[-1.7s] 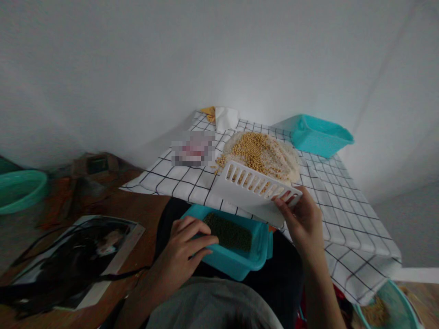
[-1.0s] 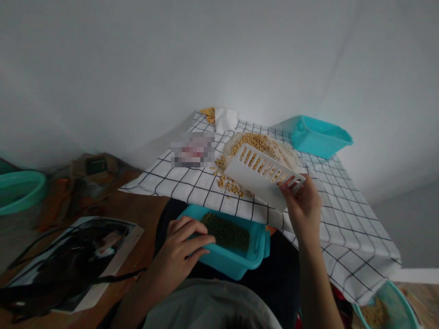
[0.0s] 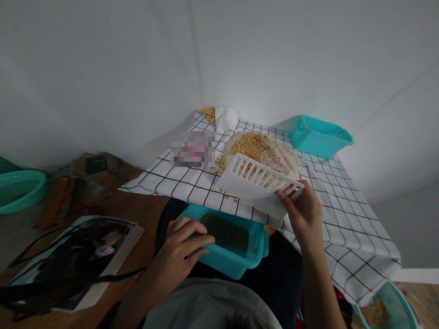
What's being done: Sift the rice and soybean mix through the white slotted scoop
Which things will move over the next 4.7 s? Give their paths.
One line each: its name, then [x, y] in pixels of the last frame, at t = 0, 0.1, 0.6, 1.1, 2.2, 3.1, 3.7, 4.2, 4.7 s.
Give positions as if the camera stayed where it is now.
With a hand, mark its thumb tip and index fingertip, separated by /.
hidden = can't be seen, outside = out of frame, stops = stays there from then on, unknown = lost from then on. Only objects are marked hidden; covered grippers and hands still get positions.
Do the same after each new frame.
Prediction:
white slotted plastic scoop: [259, 185] [259, 186] [256, 186] [254, 187] [264, 172] [264, 165] [250, 178] [247, 180] [255, 193]
left hand: [205, 238]/[215, 243] [206, 238]/[215, 243] [205, 239]/[215, 242] [206, 239]/[215, 242] [205, 237]/[215, 243] [204, 239]/[214, 243] [202, 239]/[213, 243] [201, 239]/[213, 244] [195, 243]/[212, 247]
right hand: [279, 193]/[285, 195] [278, 194]/[285, 195] [277, 195]/[283, 196] [274, 197]/[280, 198] [281, 179]/[287, 180] [282, 174]/[289, 177] [269, 185]/[274, 186] [268, 188]/[274, 190] [275, 199]/[277, 200]

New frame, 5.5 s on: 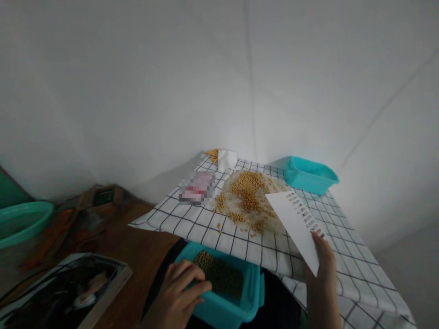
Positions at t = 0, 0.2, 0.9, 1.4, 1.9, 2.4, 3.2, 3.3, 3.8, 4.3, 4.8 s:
white slotted plastic scoop: [298, 225] [298, 222] [288, 228] [274, 231] [265, 235] [268, 231] [251, 243] [251, 243] [293, 243] [302, 263] [291, 257]
left hand: [194, 288]/[209, 292] [198, 286]/[213, 290] [203, 284]/[211, 286] [203, 283]/[211, 284] [199, 282]/[209, 283] [196, 281]/[205, 283] [178, 284]/[196, 285] [178, 283]/[196, 285] [182, 283]/[199, 282] [201, 286]/[214, 291] [196, 284]/[206, 287]
right hand: [313, 233]/[312, 233] [316, 233]/[313, 235] [311, 232]/[309, 234] [295, 237]/[295, 234] [287, 240]/[286, 232] [289, 237]/[291, 234] [270, 237]/[272, 226] [271, 237]/[273, 226] [314, 248]/[316, 250] [327, 273]/[332, 275] [316, 266]/[319, 267]

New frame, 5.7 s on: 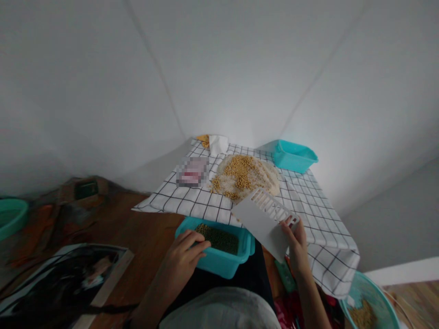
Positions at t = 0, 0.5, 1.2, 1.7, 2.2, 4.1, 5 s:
white slotted plastic scoop: [265, 218] [274, 215] [272, 215] [263, 211] [289, 214] [290, 218] [282, 219]
right hand: [284, 223]/[286, 222] [291, 218]/[294, 221] [289, 218]/[292, 221] [279, 214]/[282, 213] [306, 218]/[310, 221] [309, 225]/[314, 229] [300, 224]/[304, 226]

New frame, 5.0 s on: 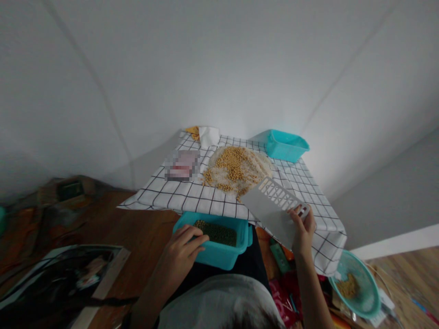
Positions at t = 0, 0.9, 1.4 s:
white slotted plastic scoop: [274, 207] [264, 206] [276, 203]
right hand: [292, 211]/[296, 213] [282, 209]/[285, 210] [295, 209]/[298, 212]

